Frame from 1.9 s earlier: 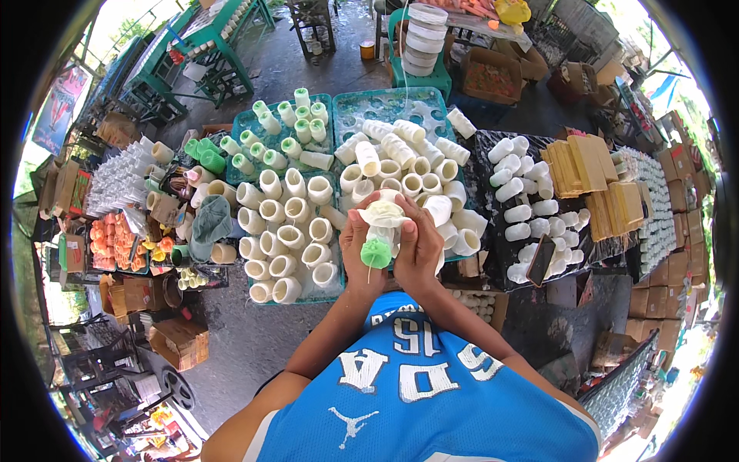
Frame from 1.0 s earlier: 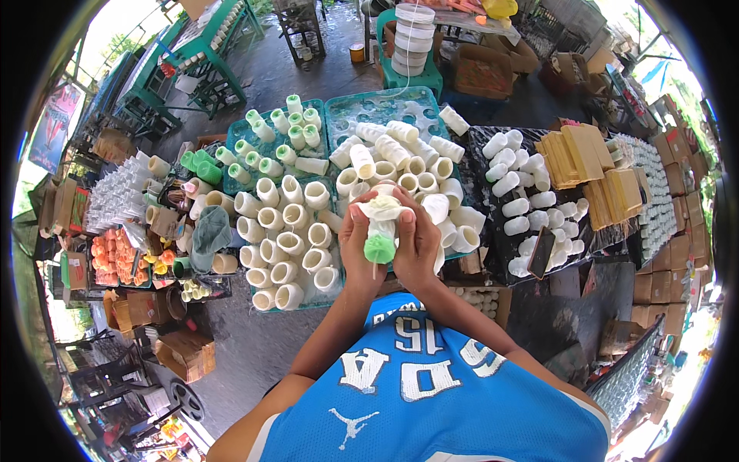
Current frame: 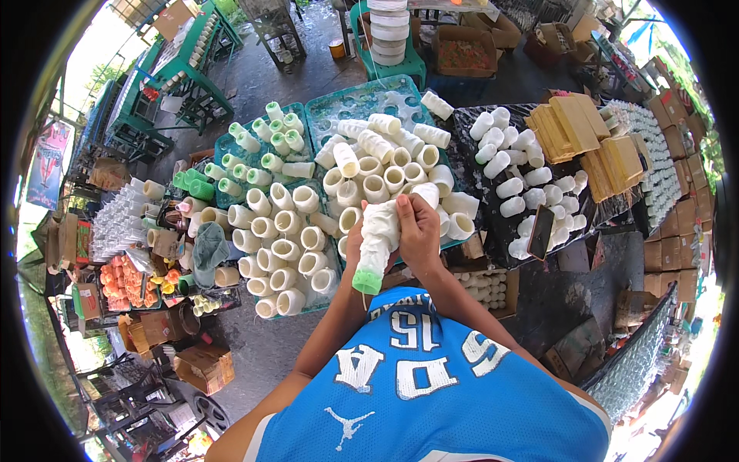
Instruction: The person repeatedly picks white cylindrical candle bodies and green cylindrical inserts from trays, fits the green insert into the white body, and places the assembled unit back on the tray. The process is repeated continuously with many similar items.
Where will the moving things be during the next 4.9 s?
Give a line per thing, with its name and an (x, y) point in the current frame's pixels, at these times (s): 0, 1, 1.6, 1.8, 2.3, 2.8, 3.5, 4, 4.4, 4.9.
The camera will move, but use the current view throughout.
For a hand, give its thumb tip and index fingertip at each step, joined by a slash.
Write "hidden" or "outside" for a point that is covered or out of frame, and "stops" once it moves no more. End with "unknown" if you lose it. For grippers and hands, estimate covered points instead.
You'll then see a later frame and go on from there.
white candle with green base: (371, 266) (442, 276) (533, 175) (525, 182) (521, 186) hidden hidden hidden hidden hidden
white rubber candle mold: (382, 222) (319, 183) (355, 213) (363, 219) (404, 210) (427, 212) (398, 203) (365, 212) (350, 229) (328, 228)
left hand: (360, 204)/(388, 201) (300, 173)/(321, 175) (339, 207)/(353, 200) (345, 213)/(361, 206) (381, 210)/(401, 198) (421, 216)/(427, 200) (396, 214)/(381, 204) (358, 221)/(355, 206) (352, 228)/(343, 227) (333, 228)/(318, 219)
right hand: (401, 197)/(393, 214) (420, 253)/(414, 261) (532, 175)/(539, 166) (523, 184)/(527, 172) (524, 188)/(520, 178) (496, 188)/(494, 182) (404, 204)/(413, 198) (366, 219)/(372, 201) (350, 234)/(347, 223) (330, 226)/(317, 219)

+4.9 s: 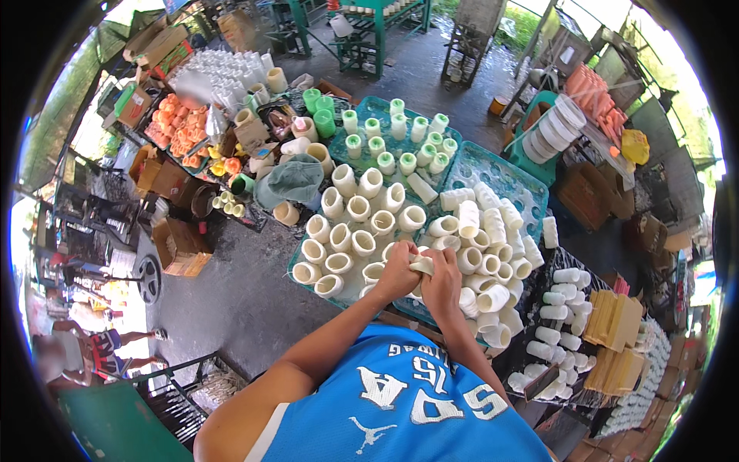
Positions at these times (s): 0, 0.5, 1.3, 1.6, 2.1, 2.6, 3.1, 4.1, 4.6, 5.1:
white rubber candle mold: (421, 264) (402, 240) (381, 225) (426, 171) (417, 179) (417, 179) hidden hidden hidden hidden
white candle with green base: (435, 139) (435, 139) (435, 139) (435, 139) (435, 139) (435, 139) (421, 129) (461, 279) (460, 294) (470, 266)
white rubber candle mold: (432, 146) (432, 146) (432, 146) (432, 146) (432, 146) (432, 146) (417, 135) (455, 280) (458, 282) (462, 270)
left hand: (422, 266)/(415, 248) (409, 256)/(397, 227) (388, 221)/(376, 203) (418, 176)/(427, 163) (426, 159)/(424, 144) (425, 163)/(422, 148) (428, 136)/(418, 123) (451, 256)/(474, 250) (456, 270)/(472, 261) (458, 257)/(476, 256)
right hand: (428, 267)/(425, 254) (412, 258)/(410, 242) (430, 287)/(433, 272) (486, 319)/(490, 311) (474, 343)/(477, 336) (469, 344)/(473, 338) (471, 344)/(474, 337) (475, 269)/(461, 258) (465, 272)/(460, 265) (480, 264)/(473, 250)

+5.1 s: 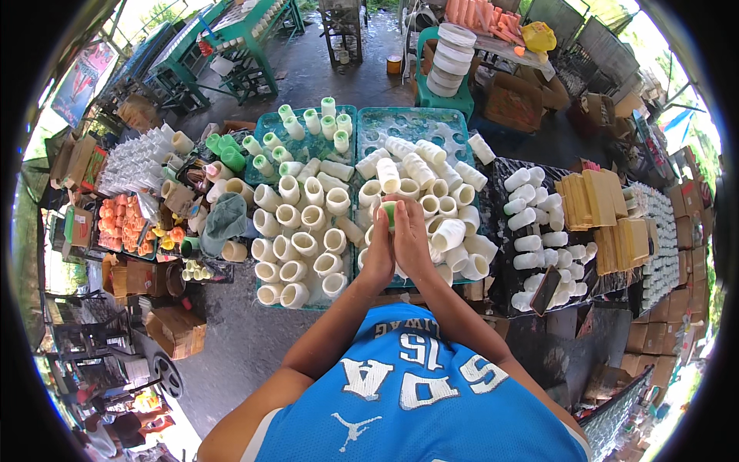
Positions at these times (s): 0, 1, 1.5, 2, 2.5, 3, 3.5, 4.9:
white candle with green base: (389, 213) (390, 233) (376, 242) (388, 286) (385, 230) (395, 248) (384, 254) (393, 278)
white rubber candle mold: (389, 221) (391, 220) (390, 221) (399, 248) (396, 206) (402, 210) (402, 218) (402, 232)
left hand: (377, 210)/(398, 202) (355, 209)/(386, 197) (359, 209)/(386, 196) (384, 212)/(408, 208) (382, 209)/(398, 187) (373, 210)/(392, 186) (352, 212)/(401, 179) (378, 198)/(395, 219)
right hand: (398, 206)/(389, 198) (418, 215)/(399, 193) (417, 209)/(401, 206) (427, 205)/(406, 218) (422, 203)/(407, 190) (423, 213)/(417, 193) (414, 240)/(416, 193) (436, 193)/(418, 229)

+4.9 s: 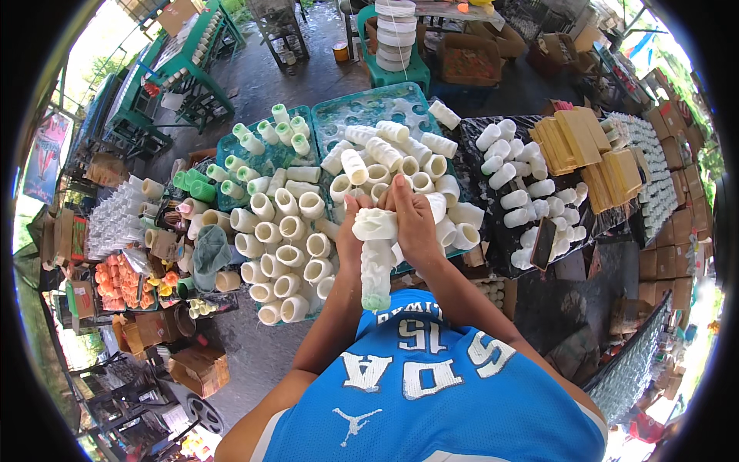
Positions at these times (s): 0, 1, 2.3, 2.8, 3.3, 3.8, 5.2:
white candle with green base: (376, 275) (478, 211) hidden hidden hidden hidden hidden
white rubber candle mold: (375, 225) (360, 172) (432, 212) (408, 224) (386, 230) (382, 227) (286, 160)
left hand: (343, 196)/(364, 214) (324, 164)/(337, 164) (415, 209)/(417, 195) (402, 227)/(387, 215) (385, 228)/(391, 218) (377, 224)/(391, 222) (289, 146)/(282, 140)
right hand: (398, 178)/(389, 218) (472, 195)/(472, 193) (429, 217)/(419, 226) (415, 226)/(425, 224) (398, 236)/(389, 217) (395, 220)/(386, 206) (413, 268)/(414, 256)

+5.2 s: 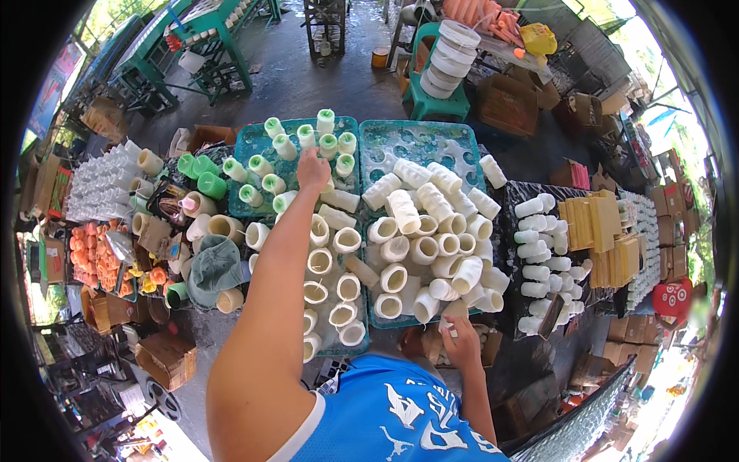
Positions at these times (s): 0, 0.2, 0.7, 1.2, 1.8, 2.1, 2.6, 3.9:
white candle with green base: (328, 142) (328, 142) (315, 149) (423, 267) (438, 300) (451, 299) (441, 282) (426, 314)
white rubber candle mold: (328, 149) (328, 149) (312, 156) (421, 275) (437, 305) (450, 305) (439, 288) (439, 290)
left hand: (324, 158)/(317, 149) (331, 147)/(328, 128) (327, 155)/(308, 140) (434, 280)/(417, 251) (422, 295)/(441, 268) (435, 299)/(444, 266) (429, 289)/(439, 261) (424, 280)/(440, 270)
right hand: (444, 329)/(446, 317) (449, 334)/(452, 323) (449, 324)/(449, 313) (447, 261)/(419, 244) (460, 282)/(435, 282) (468, 280)/(446, 279) (464, 282)/(445, 262) (483, 286)/(458, 281)

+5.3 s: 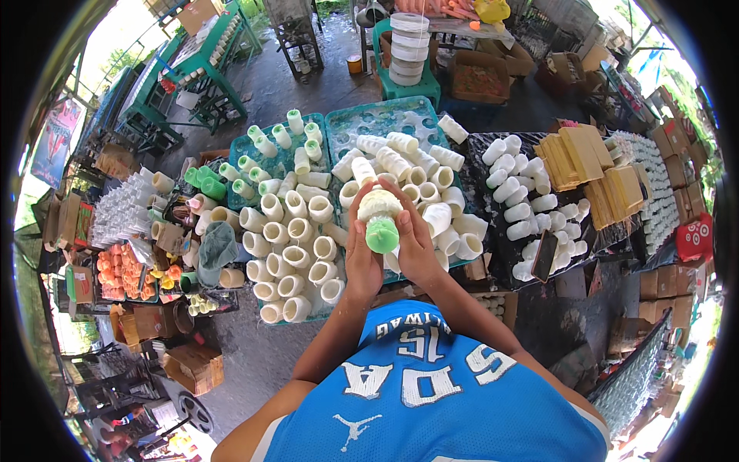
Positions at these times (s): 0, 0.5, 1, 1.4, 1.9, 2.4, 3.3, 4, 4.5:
white candle with green base: (382, 233) (367, 249) (379, 238) (355, 245) (361, 258) (387, 278) (374, 265) (490, 162) hidden
white rubber candle mold: (379, 206) (374, 219) (383, 207) (373, 213) (379, 226) (391, 234) (294, 211) (368, 223) (372, 233)
left hand: (350, 218)/(370, 185) (336, 216)/(371, 193) (353, 213)/(378, 184) (341, 215)/(368, 196) (357, 215)/(376, 204) (365, 211)/(386, 216) (276, 195)/(289, 198) (350, 211)/(361, 210) (348, 223)/(365, 220)
right hand: (405, 210)/(382, 183) (399, 222)/(386, 196) (404, 217)/(395, 185) (392, 216)/(386, 200) (395, 210)/(385, 213) (407, 204)/(399, 217) (358, 259)/(364, 271) (487, 167)/(489, 155) (475, 161)/(480, 155)

